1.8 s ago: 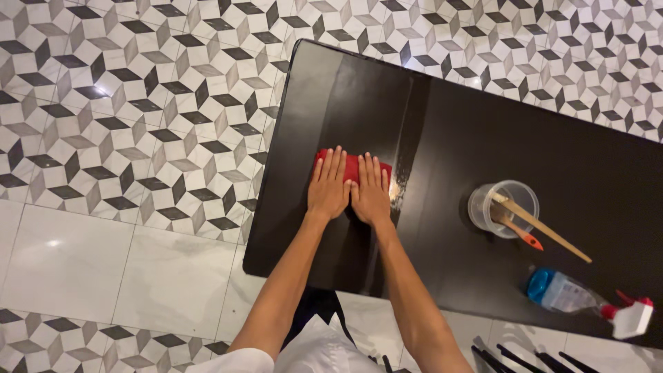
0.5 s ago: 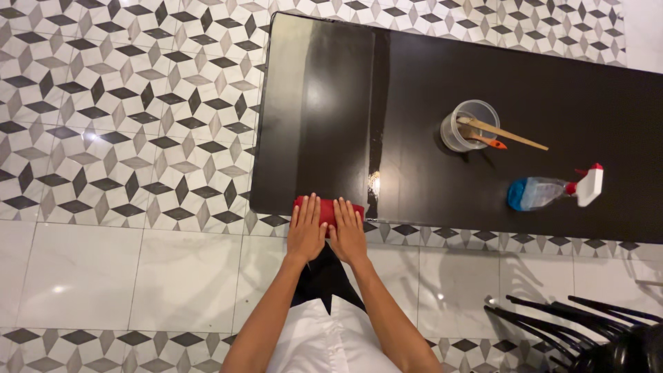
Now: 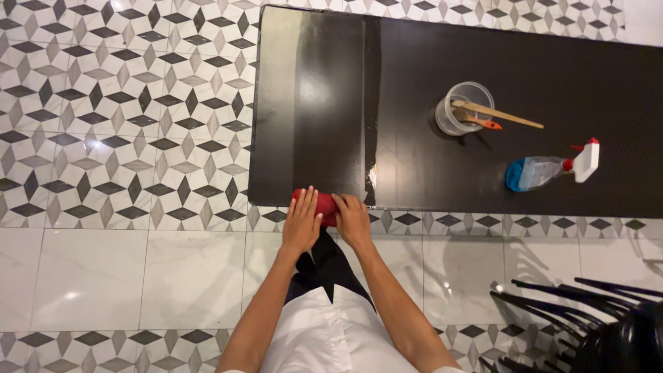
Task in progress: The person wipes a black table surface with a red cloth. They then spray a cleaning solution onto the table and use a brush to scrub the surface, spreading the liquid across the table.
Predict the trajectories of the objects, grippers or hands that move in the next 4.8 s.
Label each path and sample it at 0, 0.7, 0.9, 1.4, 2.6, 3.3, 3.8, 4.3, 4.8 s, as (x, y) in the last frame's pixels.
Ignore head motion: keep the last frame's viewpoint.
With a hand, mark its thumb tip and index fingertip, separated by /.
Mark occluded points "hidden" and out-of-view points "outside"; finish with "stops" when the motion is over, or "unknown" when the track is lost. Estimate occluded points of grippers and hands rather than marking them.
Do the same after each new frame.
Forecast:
red cloth: (323, 206) (338, 227) (343, 212) (353, 194) (355, 176) (356, 169) (357, 163) (359, 150) (359, 129)
left hand: (320, 215)/(314, 191) (328, 207)/(321, 198) (345, 183)/(340, 173) (367, 167)/(364, 154) (374, 200)/(368, 172) (375, 191)/(369, 166) (375, 183)/(369, 159) (376, 171)/(370, 147) (376, 149)/(371, 128)
right hand: (337, 214)/(334, 195) (353, 226)/(355, 218) (357, 223)/(359, 215) (363, 219)/(371, 213) (348, 209)/(364, 179) (349, 202)/(363, 174) (350, 195)/(364, 168) (347, 184)/(363, 155) (348, 163)/(365, 136)

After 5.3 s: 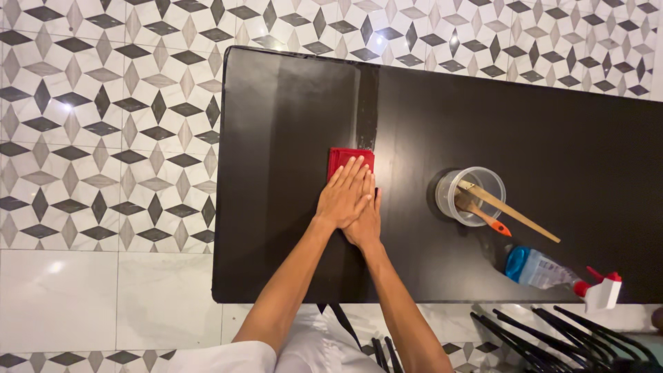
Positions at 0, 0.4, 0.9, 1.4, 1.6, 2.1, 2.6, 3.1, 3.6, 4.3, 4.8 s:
red cloth: (350, 166) (354, 151) (355, 125) (356, 93) (356, 82) (352, 75) (352, 108) (351, 146) (347, 196) (344, 258) (346, 268)
left hand: (369, 195)/(365, 166) (372, 180)/(368, 151) (375, 155)/(370, 125) (376, 124)/(372, 94) (377, 115)/(373, 84) (373, 108)/(367, 78) (371, 142)/(366, 113) (371, 182)/(365, 150) (367, 232)/(361, 200) (362, 294)/(358, 261) (362, 303)/(359, 269)
right hand: (336, 205)/(357, 174) (337, 192)/(360, 160) (341, 168)/(363, 135) (342, 139)/(362, 106) (342, 129)/(363, 95) (338, 122)/(361, 87) (338, 155)/(358, 123) (336, 194)/(357, 161) (333, 239)/(356, 208) (330, 302)/(353, 272) (328, 307)/(352, 278)

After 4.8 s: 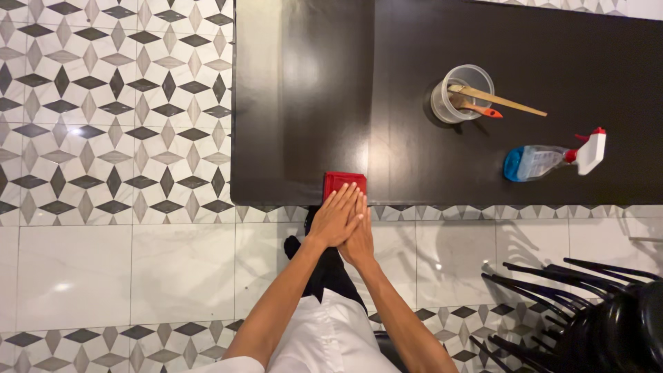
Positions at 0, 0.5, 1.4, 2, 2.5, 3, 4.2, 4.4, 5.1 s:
red cloth: (345, 188) (347, 170) (344, 121) (340, 86) (339, 54) (338, 29) (337, 20) (340, 34) (345, 80)
left hand: (362, 215)/(357, 188) (364, 191)/(361, 169) (362, 143)/(358, 121) (357, 108)/(354, 86) (357, 76)/(353, 55) (355, 51)/(351, 29) (357, 48)/(348, 21) (360, 62)/(351, 36) (364, 109)/(357, 81)
right hand: (331, 227)/(351, 197) (332, 206)/(348, 176) (330, 155)/(352, 124) (326, 120)/(347, 91) (325, 88)/(348, 57) (323, 67)/(344, 34) (323, 59)/(343, 25) (326, 73)/(345, 40) (332, 118)/(351, 86)

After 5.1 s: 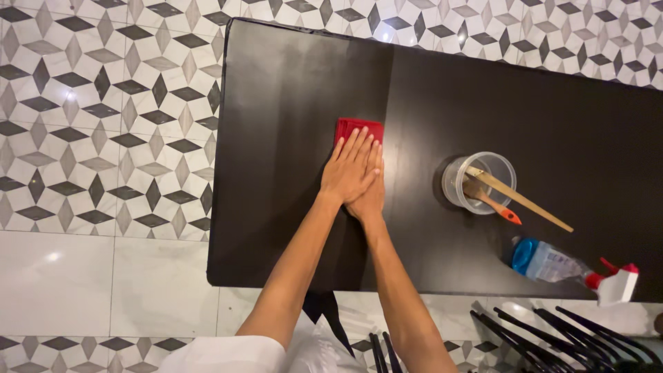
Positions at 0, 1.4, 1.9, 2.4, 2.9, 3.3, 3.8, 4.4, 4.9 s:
red cloth: (358, 135) (350, 258) (352, 250) (353, 226) (358, 187) (358, 155) (359, 119) (361, 68) (364, 53)
left hand: (376, 170)/(372, 136) (366, 293)/(361, 258) (367, 282)/(364, 249) (370, 258)/(366, 224) (374, 221)/(370, 186) (375, 187)/(372, 154) (377, 149)/(371, 116) (379, 101)/(373, 65) (382, 88)/(377, 51)
right hand: (339, 174)/(365, 143) (331, 296)/(357, 271) (333, 285)/(359, 260) (333, 263)/(361, 233) (337, 224)/(364, 194) (338, 192)/(365, 161) (339, 159)/(367, 125) (339, 111)/(369, 75) (340, 100)/(371, 61)

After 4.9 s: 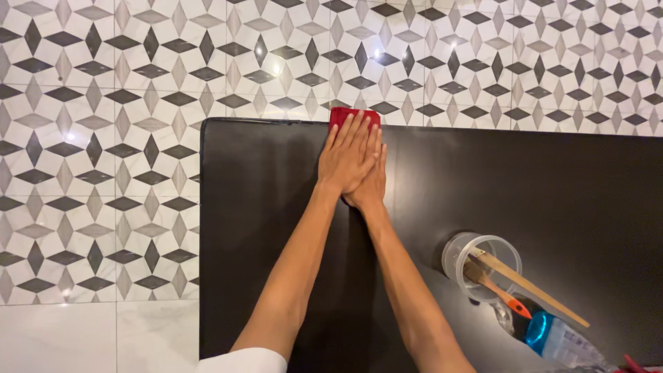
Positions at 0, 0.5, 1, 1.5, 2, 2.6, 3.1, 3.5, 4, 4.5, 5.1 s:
red cloth: (354, 121) (352, 114) (354, 127) (354, 175) (349, 239) (349, 314) (354, 344) (359, 346) (362, 343) outside outside
left hand: (375, 154)/(367, 118) (373, 147)/(364, 113) (375, 161)/(365, 126) (375, 208)/(365, 172) (369, 272)/(360, 235) (367, 348)/(360, 311) outside/(363, 341) outside/(366, 344) (373, 366)/(369, 337) (375, 372)/(370, 348) outside
right hand: (333, 168)/(361, 129) (333, 160)/(361, 122) (335, 173)/(362, 135) (336, 217)/(360, 182) (333, 278)/(357, 248) (331, 358)/(356, 331) outside/(363, 358) (364, 358)/(382, 337) (372, 359)/(373, 352) outside outside

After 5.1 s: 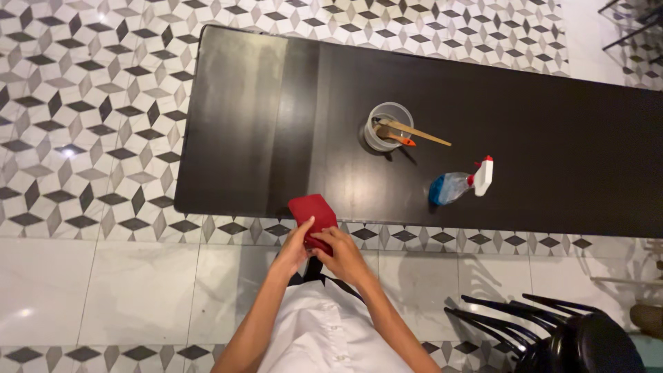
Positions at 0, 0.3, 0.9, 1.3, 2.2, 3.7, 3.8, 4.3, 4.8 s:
red cloth: (314, 219) (324, 221) (339, 206) (341, 190) (351, 197) (394, 196) (398, 200) (383, 215) (335, 237)
spray bottle with blue liquid: (458, 185) (458, 185) (458, 185) (458, 185) (436, 199) (464, 221) (464, 221) (441, 222) (380, 189)
clear plastic tub with brushes: (388, 127) (388, 127) (388, 127) (388, 127) (388, 127) (408, 148) (412, 151) stops
left hand: (310, 219)/(320, 224) (318, 219)/(324, 218) (331, 198)/(337, 196) (322, 162)/(331, 169) (346, 160)/(334, 148) (392, 168)/(377, 148) (396, 170)/(381, 149) (385, 181)/(383, 175) (341, 199)/(348, 204)
right hand: (316, 252)/(314, 233) (322, 261)/(324, 241) (376, 250)/(375, 241) (441, 234)/(443, 228) (433, 195)/(448, 183) (469, 215)/(474, 209) (470, 215)/(479, 208) (449, 203)/(448, 198) (382, 158)/(376, 162)

